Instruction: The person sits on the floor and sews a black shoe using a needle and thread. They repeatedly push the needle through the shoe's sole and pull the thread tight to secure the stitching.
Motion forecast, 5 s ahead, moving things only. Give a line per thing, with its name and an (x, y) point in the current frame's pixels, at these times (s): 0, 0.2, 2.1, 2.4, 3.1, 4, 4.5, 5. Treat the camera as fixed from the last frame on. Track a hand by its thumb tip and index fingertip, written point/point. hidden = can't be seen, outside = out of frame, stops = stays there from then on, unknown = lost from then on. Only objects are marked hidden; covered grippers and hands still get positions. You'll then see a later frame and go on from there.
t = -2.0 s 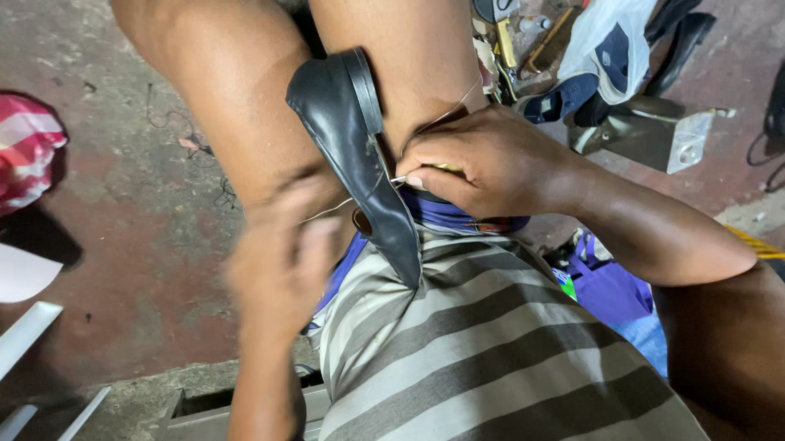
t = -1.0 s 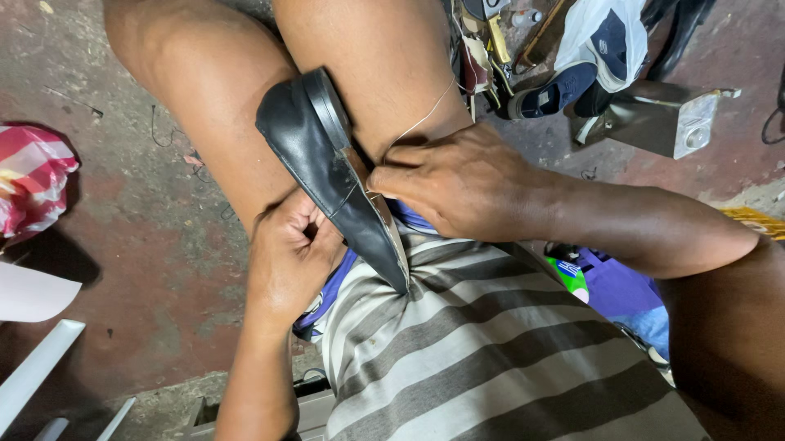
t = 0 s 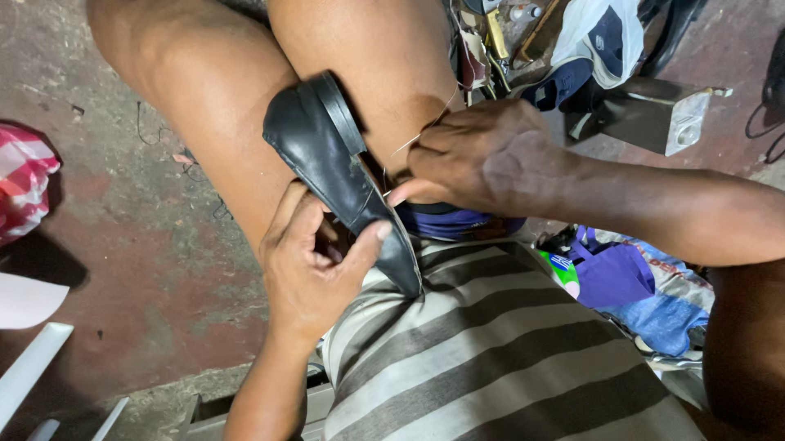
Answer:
black leather shoe: (341, 179) (339, 178) (335, 175) (338, 170) (332, 184) (325, 174) (319, 169) (325, 165)
sewing awl with yellowish handle: (417, 181) (462, 152) hidden (444, 177) (439, 184) (407, 189) (396, 189) (397, 184)
white thread: (402, 147) (406, 178) (408, 139) (409, 157) (408, 190) (390, 185) (379, 189) (384, 182)
left hand: (383, 235)/(349, 209) (370, 219)/(319, 200) (403, 236)/(371, 109) (408, 228)/(370, 96) (284, 211)/(272, 200) (303, 221)/(301, 205) (285, 231)/(265, 276) (319, 214)/(309, 198)
right hand: (402, 202)/(436, 165) (444, 175)/(487, 144) (699, 9)/(707, 14) (466, 180)/(442, 146) (428, 215)/(401, 154) (367, 243)/(356, 157) (355, 238)/(353, 142) (360, 235)/(354, 137)

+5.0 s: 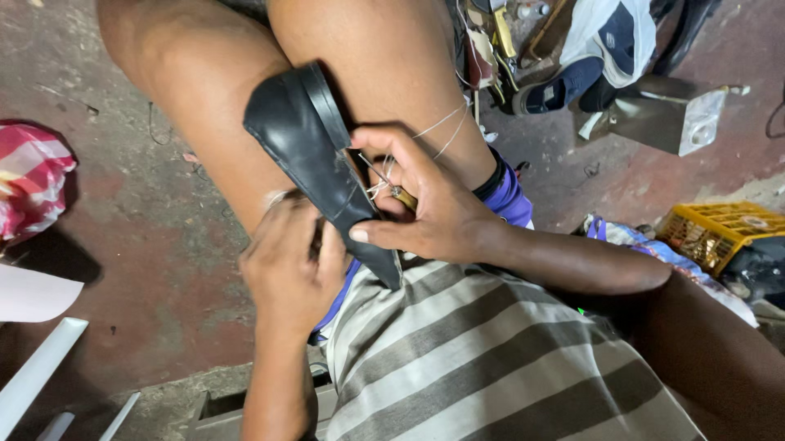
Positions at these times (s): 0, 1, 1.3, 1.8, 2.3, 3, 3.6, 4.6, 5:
black leather shoe: (321, 172) (313, 184) (316, 187) (309, 180) (308, 185) (315, 188) (324, 187) (335, 191) (335, 188)
sewing awl with yellowish handle: (392, 187) (458, 134) (399, 145) (417, 177) (509, 173) (379, 220) (394, 197) (387, 199) (387, 194)
white thread: (380, 186) (394, 181) (374, 204) (363, 195) (351, 127) (375, 116) stops
left hand: (318, 219)/(307, 205) (327, 227)/(318, 211) (334, 233)/(330, 216) (331, 211)/(315, 193) (291, 220)/(294, 189) (308, 222)/(309, 200) (318, 233)/(324, 203) (336, 227)/(329, 214) (335, 227)/(332, 213)
right hand: (358, 240)/(349, 143) (431, 137)/(435, 165) (379, 160)/(396, 185) (396, 143)/(394, 169) (463, 154)/(442, 146) (395, 226)/(360, 211) (409, 195)/(373, 191) (404, 198)/(391, 183) (395, 183)/(379, 191)

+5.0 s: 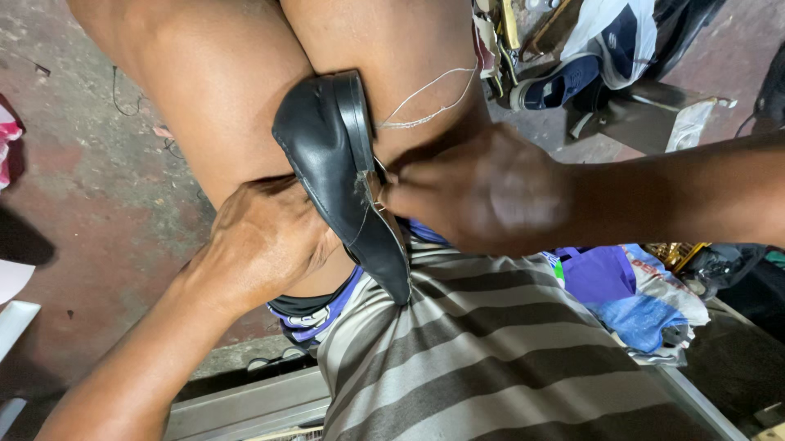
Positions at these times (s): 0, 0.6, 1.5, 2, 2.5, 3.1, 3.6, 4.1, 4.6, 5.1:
black leather shoe: (343, 184) (340, 182) (344, 177) (334, 172) (330, 172) (325, 165) (325, 167) (324, 172) (332, 159) (337, 161)
sewing awl with yellowish handle: (402, 196) (396, 192) (430, 189) (414, 187) (406, 190) (402, 187) (397, 188) (431, 168) (450, 181) (426, 206)
white thread: (417, 115) (417, 115) (282, 236) (425, 115) (423, 109) (417, 100) (410, 107) (389, 186) (424, 183) (404, 216)
left hand: (341, 226)/(339, 210) (326, 224)/(324, 213) (189, 244)/(201, 250) (315, 233)/(308, 236) (322, 196)/(325, 181) (322, 208)/(319, 205) (324, 215)/(330, 208) (340, 209)/(326, 208) (417, 208)/(397, 190) (344, 215)/(333, 195)
right hand: (413, 186)/(393, 191) (395, 201)/(378, 189) (412, 200)/(391, 188) (403, 195)/(390, 183) (400, 201)/(377, 177) (415, 203)/(383, 176) (390, 205)/(401, 171) (409, 180)/(448, 149) (437, 194)/(464, 169) (408, 209)/(408, 196)

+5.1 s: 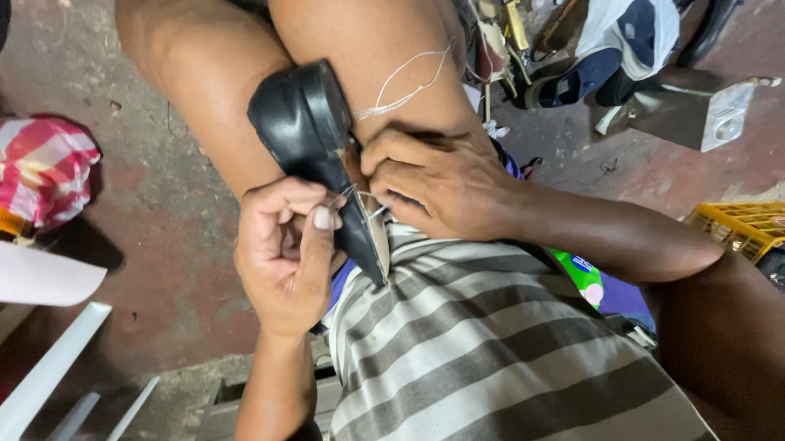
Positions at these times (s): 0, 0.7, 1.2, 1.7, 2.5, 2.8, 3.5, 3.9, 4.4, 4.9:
black leather shoe: (323, 165) (316, 169) (318, 169) (321, 173) (323, 166) (315, 171) (314, 174) (317, 173) (315, 178) (302, 178)
sewing awl with yellowish handle: (405, 200) (394, 189) (404, 184) (414, 178) (396, 179) (385, 183) (390, 187) (458, 139) (406, 118) (441, 113)
white thread: (365, 201) (365, 195) (402, 133) (375, 178) (359, 184) (282, 216) (365, 188) (393, 162) (369, 187) (357, 171)
left hand: (326, 209)/(315, 192) (381, 226)/(331, 120) (386, 227)/(330, 117) (271, 211)/(239, 183) (272, 219)/(264, 263) (221, 216)/(207, 228) (307, 203)/(296, 232) (319, 210)/(315, 197) (329, 219)/(325, 202) (294, 203)/(287, 203)
right hand: (390, 204)/(387, 191) (376, 190)/(378, 173) (560, 62)/(543, 25) (407, 184)/(379, 137) (348, 224)/(355, 105) (349, 230)/(348, 113) (373, 237)/(361, 162) (436, 109)/(432, 134) (379, 126)/(395, 151) (435, 103)/(406, 105)

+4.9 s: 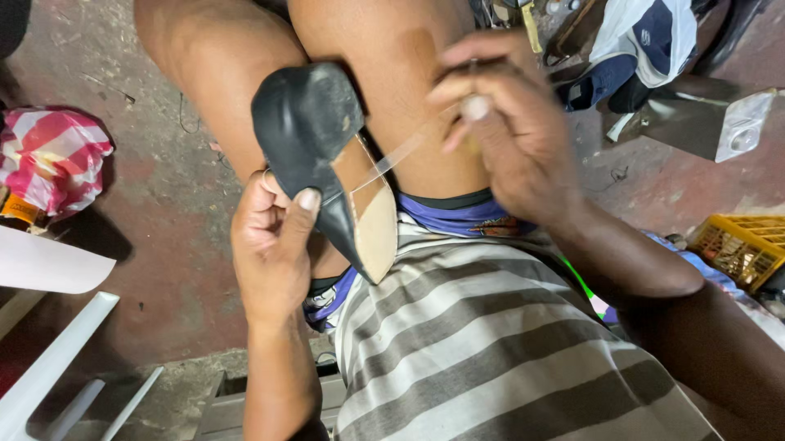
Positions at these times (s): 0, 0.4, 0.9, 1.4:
black leather shoe: (326, 169) (328, 182) (329, 188) (335, 179)
sewing awl with yellowish handle: (476, 110) (428, 195) (386, 212) (400, 189)
white thread: (386, 165) (364, 196) (449, 148) (367, 188)
left hand: (315, 194)/(309, 194) (297, 202)/(295, 190) (304, 208)/(301, 196) (331, 208)/(328, 208)
right hand: (470, 100)/(440, 100) (431, 191)/(402, 189) (398, 217)/(367, 196) (415, 195)/(383, 174)

